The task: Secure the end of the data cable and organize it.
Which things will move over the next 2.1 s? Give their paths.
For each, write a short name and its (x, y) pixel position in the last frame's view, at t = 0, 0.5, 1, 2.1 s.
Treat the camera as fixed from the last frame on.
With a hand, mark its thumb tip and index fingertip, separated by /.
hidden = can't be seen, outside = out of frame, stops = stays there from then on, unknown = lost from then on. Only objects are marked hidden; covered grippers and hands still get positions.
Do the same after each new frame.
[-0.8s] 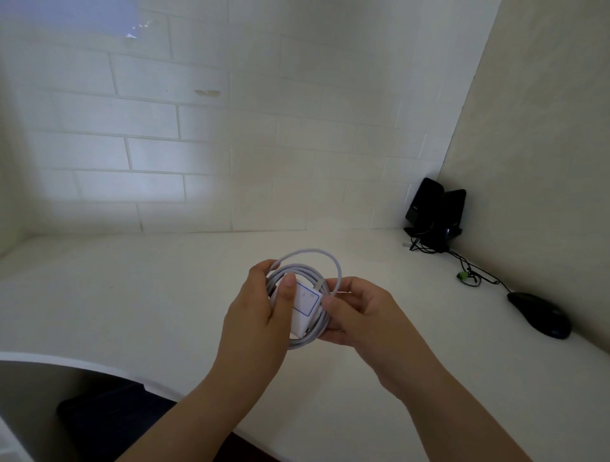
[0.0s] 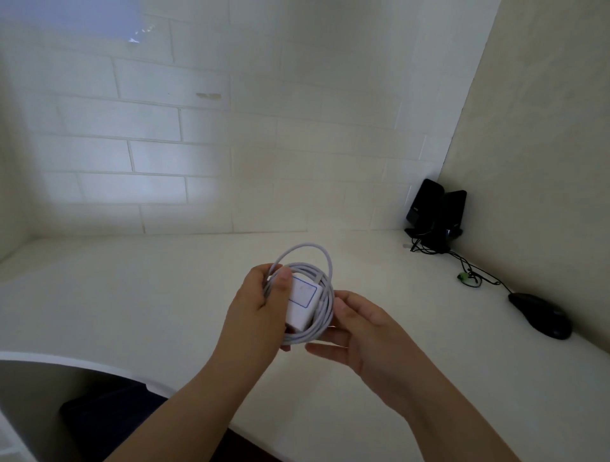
white charger with coiled cable: (301, 299) (298, 285) (280, 278) (242, 251)
left hand: (283, 269)/(291, 271) (275, 252)/(291, 232) (255, 249)/(259, 233) (234, 245)/(229, 250)
right hand: (328, 301)/(305, 302) (303, 313)/(310, 328) (302, 326)/(290, 317) (249, 249)/(261, 255)

